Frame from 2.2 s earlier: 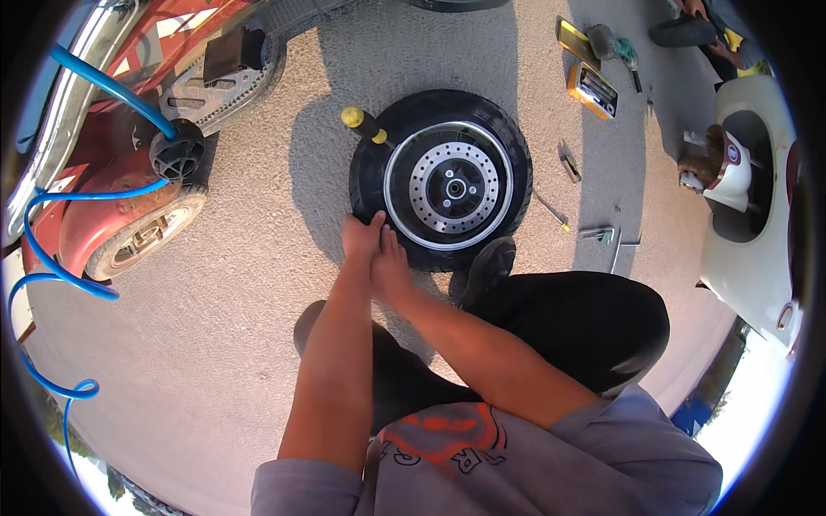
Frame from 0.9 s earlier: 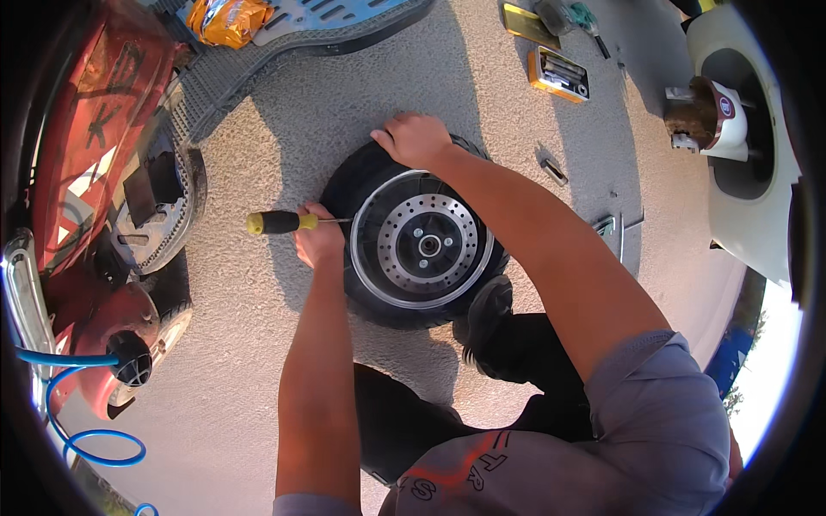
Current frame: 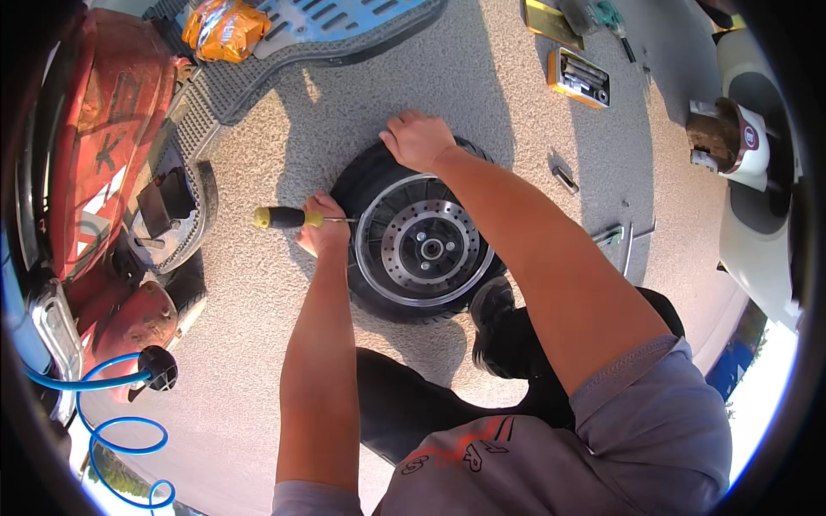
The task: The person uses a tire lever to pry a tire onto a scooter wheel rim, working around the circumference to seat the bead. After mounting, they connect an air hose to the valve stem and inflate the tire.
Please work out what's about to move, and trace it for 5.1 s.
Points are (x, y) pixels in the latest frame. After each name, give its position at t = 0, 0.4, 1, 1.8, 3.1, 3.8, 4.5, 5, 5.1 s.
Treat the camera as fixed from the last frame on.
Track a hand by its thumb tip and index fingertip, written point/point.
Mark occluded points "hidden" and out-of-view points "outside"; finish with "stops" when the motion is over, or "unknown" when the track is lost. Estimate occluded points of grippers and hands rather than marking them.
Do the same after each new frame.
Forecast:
scooter wheel with black tire and silver rim: (419, 233) (421, 232) (421, 231) (430, 224) (422, 230) (427, 226) (425, 229) (447, 287) (448, 311)
yellow and black screwdriver: (302, 218) (302, 218) (302, 218) (263, 175) (525, 56) stops
left hand: (321, 192)/(322, 204) (323, 193)/(321, 206) (323, 189)/(321, 201) (332, 189)/(323, 195) (321, 180)/(323, 190) (359, 153)/(342, 156) (380, 191)/(346, 154) (382, 290)/(354, 256) (380, 324)/(350, 329)
right hand: (384, 135)/(397, 132) (383, 141)/(396, 135) (385, 138)/(398, 130) (254, 174)/(265, 173) (398, 120)/(413, 129) (391, 151)/(401, 115) (434, 179)/(434, 126) (490, 238)/(524, 195) (497, 262)/(555, 238)

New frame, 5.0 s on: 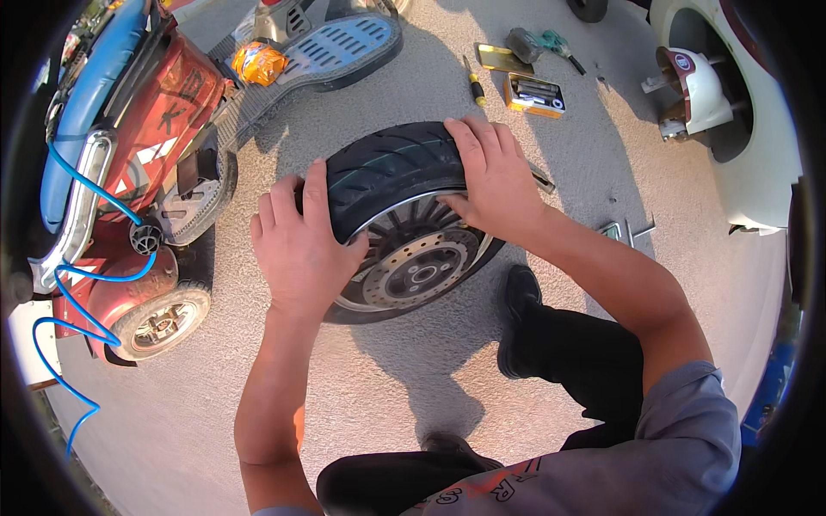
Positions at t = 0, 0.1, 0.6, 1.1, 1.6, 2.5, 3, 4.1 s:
scooter wheel with black tire and silver rim: (408, 226) (392, 205) (387, 220) (406, 213) (383, 243) (313, 188) (305, 166) (298, 135)
tire inflator gun with round gauge and black hose: hidden hidden (68, 90) (68, 90) (68, 90) (68, 90) (67, 88) (58, 108)
left hand: (352, 234)/(320, 166) (337, 231)/(296, 158) (357, 225)/(321, 148) (363, 268)/(311, 201) (393, 245)/(340, 268) (303, 147)/(246, 159) (70, 109)/(54, 123) unknown
right hand: (451, 198)/(453, 130) (448, 194)/(458, 116) (290, 44)/outside outside (331, 190)/(338, 208) (272, 121)/(292, 150) (273, 134)/(295, 163) outside/(222, 25)

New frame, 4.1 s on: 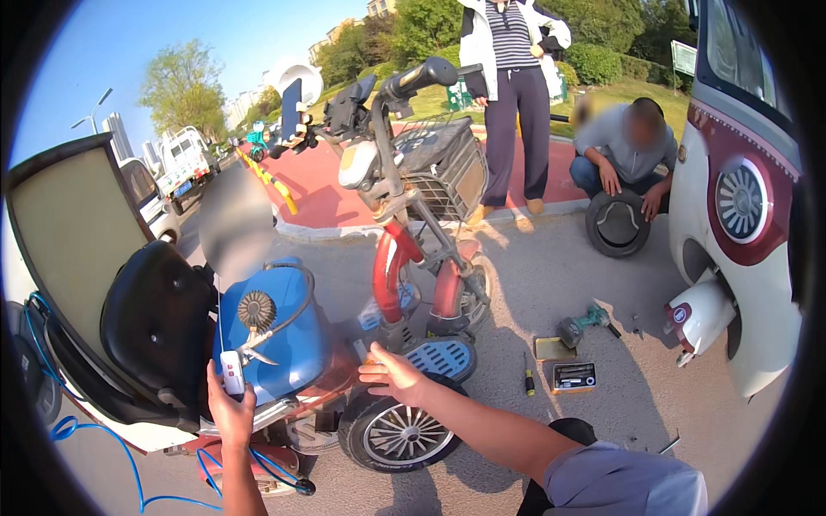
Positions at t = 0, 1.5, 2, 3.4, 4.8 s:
scooter wheel with black tire and silver rim: (404, 427) (404, 427) (411, 427) (433, 426) (418, 412)
tire inflator gun with round gauge and black hose: (246, 350) (432, 513) (403, 490) (437, 472) (423, 484)
left hand: (248, 392)/(213, 364) (381, 492)/(372, 485) (393, 424)/(372, 407) (418, 407)/(418, 411) (380, 418)/(372, 413)
right hand: (377, 344)/(368, 359) (456, 492)/(456, 476) (424, 456)/(424, 443) (436, 444)/(441, 436) (431, 486)/(437, 473)

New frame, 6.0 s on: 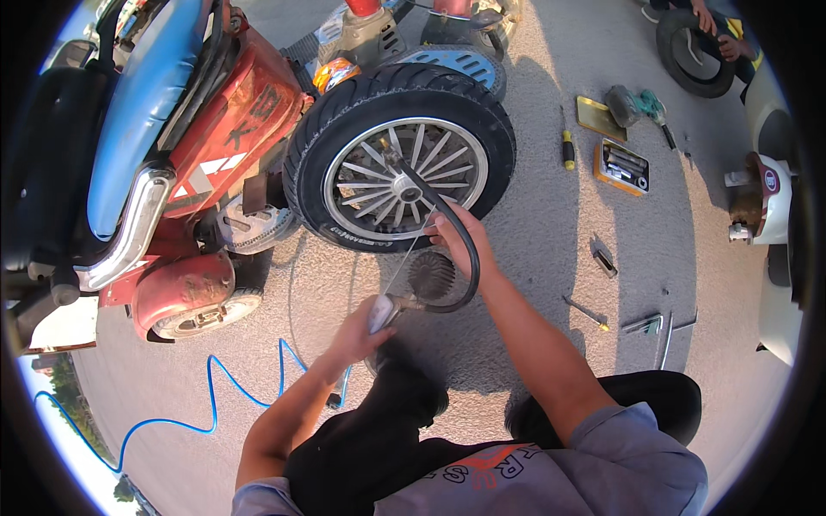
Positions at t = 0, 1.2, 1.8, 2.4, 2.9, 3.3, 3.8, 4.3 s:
right hand: (439, 216)/(436, 201) (386, 244)/(393, 280) (548, 322)/(552, 318) (545, 339)/(545, 330) (538, 333)/(539, 324) stops

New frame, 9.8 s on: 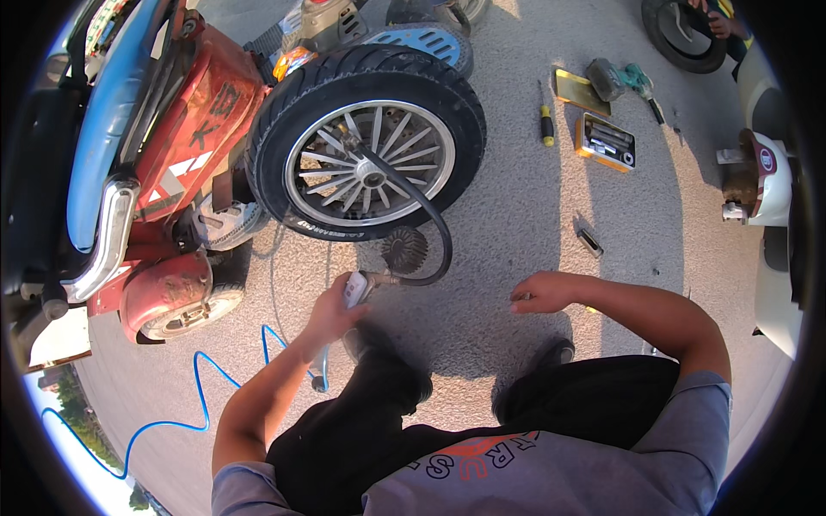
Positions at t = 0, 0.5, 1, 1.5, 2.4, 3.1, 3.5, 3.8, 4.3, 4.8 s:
tire inflator gun with round gauge and black hose: (381, 276) (384, 285) (409, 318) (383, 302) (343, 311) (354, 342) (349, 358) (349, 358) (348, 352) (366, 330)
left hand: (367, 310)/(352, 275) (372, 319)/(362, 288) (390, 358)/(400, 339) (373, 338)/(368, 309) (341, 340)/(334, 318) (335, 374)/(355, 362) (318, 382)/(354, 376) (311, 385)/(360, 382) (316, 382)/(361, 375) (356, 366)/(359, 335)
right hand: (513, 311)/(516, 304) (510, 309)/(513, 301) (483, 307)/(466, 252) (343, 187)/(370, 169) (343, 154)/(348, 149) (334, 140)/(347, 146) (334, 140)/(347, 153) (343, 135)/(349, 146) (351, 134)/(355, 145) (346, 145)/(356, 148)

